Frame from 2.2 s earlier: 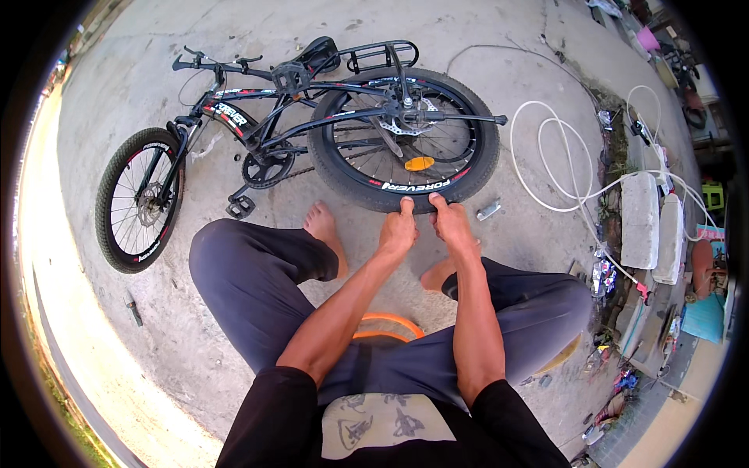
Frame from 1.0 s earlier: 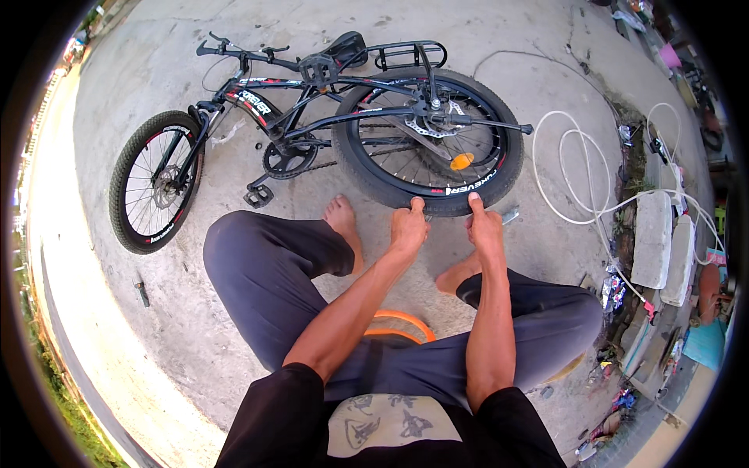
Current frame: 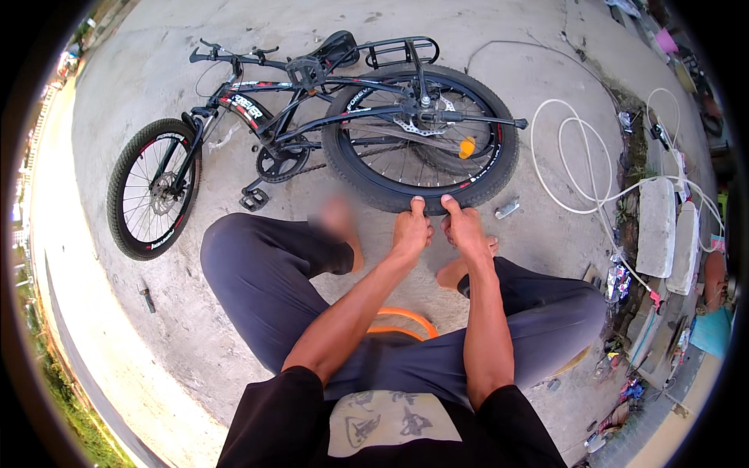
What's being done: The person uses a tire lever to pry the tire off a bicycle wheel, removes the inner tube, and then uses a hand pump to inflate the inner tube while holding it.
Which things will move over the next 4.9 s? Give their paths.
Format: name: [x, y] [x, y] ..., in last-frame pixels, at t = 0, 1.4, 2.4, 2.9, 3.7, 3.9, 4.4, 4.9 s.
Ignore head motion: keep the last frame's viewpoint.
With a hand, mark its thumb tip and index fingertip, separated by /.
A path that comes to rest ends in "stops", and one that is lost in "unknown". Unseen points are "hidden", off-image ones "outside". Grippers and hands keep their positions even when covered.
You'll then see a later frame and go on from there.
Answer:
flat dark metal tire lever: [421, 139] [421, 139] [478, 120] [450, 229] hidden hidden hidden hidden
left hand: [417, 194]/[424, 223] [393, 210]/[401, 189] [424, 210]/[421, 198] [415, 203]/[412, 187] [456, 215]/[455, 201] [462, 216]/[460, 202] [463, 221]/[453, 194] [452, 186]/[446, 195]
right hand: [447, 196]/[448, 231] [464, 195]/[482, 194] [501, 151]/[497, 152] [474, 224]/[483, 226] [490, 181]/[501, 184] [479, 175]/[479, 184] [469, 183]/[485, 189] [462, 183]/[481, 182]

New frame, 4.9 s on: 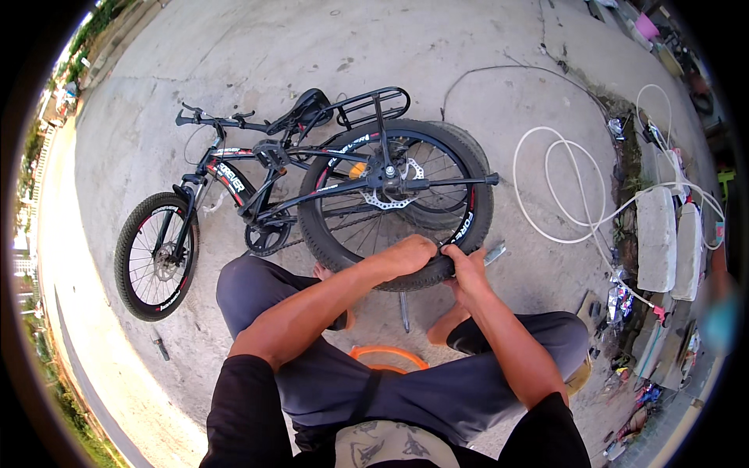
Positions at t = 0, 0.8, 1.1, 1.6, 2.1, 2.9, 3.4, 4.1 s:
black rubber inner tube: hidden [452, 258] [471, 235] [441, 260] [464, 255] [479, 262] [470, 268] [475, 247]
left hand: [434, 252]/[431, 258] [440, 261]/[438, 246] [409, 264]/[401, 254] [452, 259]/[430, 261] [402, 277]/[397, 254] [452, 282]/[442, 260] [403, 289]/[396, 268] [403, 268]/[406, 248]
right hand: [444, 249]/[466, 239] [446, 249]/[464, 239] [465, 246]/[478, 241] [445, 254]/[447, 253] [470, 247]/[474, 242] [451, 253]/[458, 242] [473, 243]/[474, 246] [476, 248]/[480, 241]

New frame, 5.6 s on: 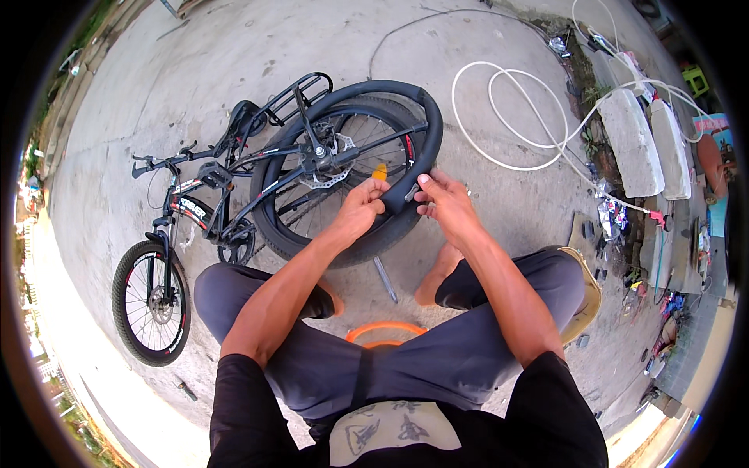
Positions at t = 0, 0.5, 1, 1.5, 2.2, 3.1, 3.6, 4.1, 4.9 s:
black rubber inner tube: [419, 170] [422, 163] [423, 164] [437, 135] [405, 146] [343, 212] [334, 204] [332, 209] [305, 213]
left hand: [382, 209]/[391, 192] [410, 207]/[401, 197] [404, 208]/[401, 198] [295, 222]/[293, 218] [329, 196]/[327, 207] [376, 260]/[372, 230] [381, 254]/[372, 231] [386, 257]/[380, 230] [364, 241]/[361, 240]
right hand: [422, 176]/[421, 176] [412, 181]/[421, 187] [413, 183]/[421, 188] [435, 181]/[462, 177] [400, 217]/[414, 213] [397, 220]/[412, 217] [395, 204]/[440, 186] [398, 216]/[426, 202] [394, 221]/[437, 200]

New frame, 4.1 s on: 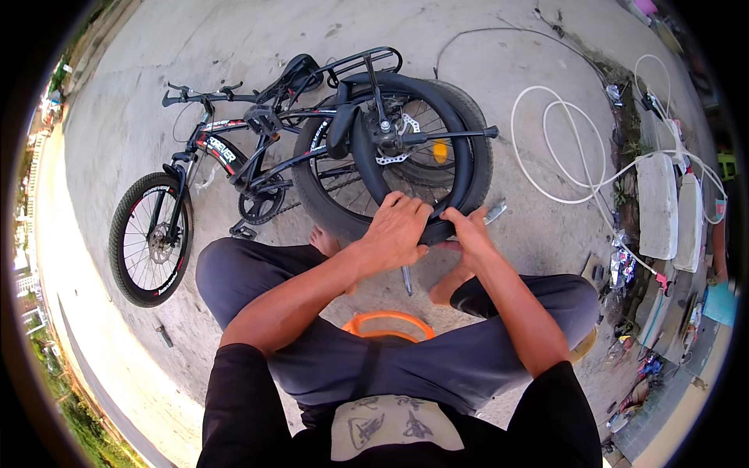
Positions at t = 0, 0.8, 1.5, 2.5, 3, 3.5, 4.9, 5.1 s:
black rubber inner tube: [380, 187] [350, 184] [392, 198] [343, 168] [353, 189] [357, 196] [484, 242] [478, 239]
left hand: [423, 248]/[423, 220] [405, 227]/[399, 225] [392, 173]/[383, 171] [403, 194]/[394, 192] [419, 210]/[409, 212] [413, 201]/[418, 212] [440, 272]/[428, 256] [431, 301]/[430, 265]
right hand: [443, 211]/[468, 204] [437, 215]/[477, 205] [432, 212]/[474, 206] [431, 208]/[472, 203] [438, 212]/[469, 201] [438, 210]/[479, 205] [496, 197]/[490, 194] [480, 198]/[479, 195]

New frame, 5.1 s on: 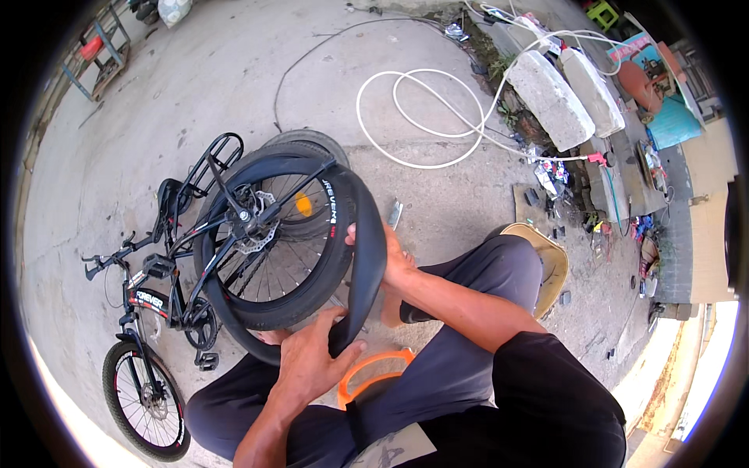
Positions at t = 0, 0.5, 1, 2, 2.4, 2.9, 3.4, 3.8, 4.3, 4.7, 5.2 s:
black rubber inner tube: [367, 267] [340, 279] [341, 265] [336, 257] [334, 261] [328, 258] [316, 260] [337, 250] [344, 272] [343, 267] [307, 303]
pink tire inflator with hose: [596, 158] [596, 158] [596, 158] [596, 158] [515, 156] [450, 179] [433, 187] [441, 183] [463, 175] [485, 223] [438, 260]
left hand: [357, 346]/[338, 316] [325, 367]/[319, 350] [310, 338]/[308, 328] [330, 347]/[326, 337] [325, 344]/[323, 334] [320, 341]/[316, 332] [324, 341]/[318, 325] [344, 332]/[335, 316] [353, 295]/[364, 307] [335, 281]/[335, 278] [315, 300]/[316, 294]
right hand: [350, 228]/[352, 224] [322, 250]/[326, 241] [512, 139]/[510, 115] [544, 154]/[539, 156] [440, 164]/[431, 168] [514, 190]/[516, 186] [535, 242]/[543, 243] [554, 232]/[550, 233] [585, 133]/[577, 125] [578, 105]/[537, 91] [372, 258]/[358, 245]

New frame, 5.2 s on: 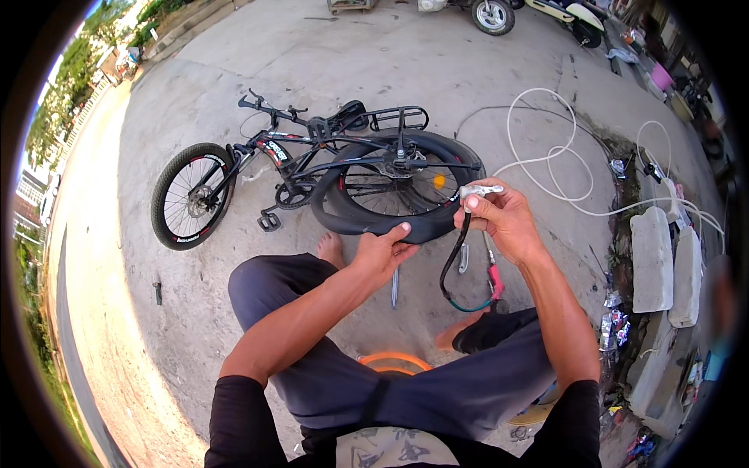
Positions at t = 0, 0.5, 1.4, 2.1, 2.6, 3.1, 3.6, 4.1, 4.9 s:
black rubber inner tube: [392, 229] [371, 220] [370, 217] [362, 208] [370, 212] [374, 222] [368, 217] [375, 243] [382, 261]
pink tire inflator with hose: [495, 282] [489, 278] [479, 297] [488, 288] [486, 292] [488, 267] [486, 265] [499, 288] [565, 233]
left hand: [401, 227]/[404, 228] [388, 220]/[391, 211] [404, 246]/[406, 234] [400, 222]/[398, 215] [405, 229]/[403, 218] [407, 236]/[407, 235] [411, 233]/[410, 221] [405, 246]/[405, 246] [405, 254]/[413, 263]
right hand: [471, 196]/[466, 191] [440, 206]/[440, 202] [417, 235]/[411, 225] [428, 233]/[427, 224] [422, 241]/[419, 237] [416, 254]/[417, 248] [413, 247]/[419, 240] [491, 281]/[506, 264] [556, 240]/[571, 235]

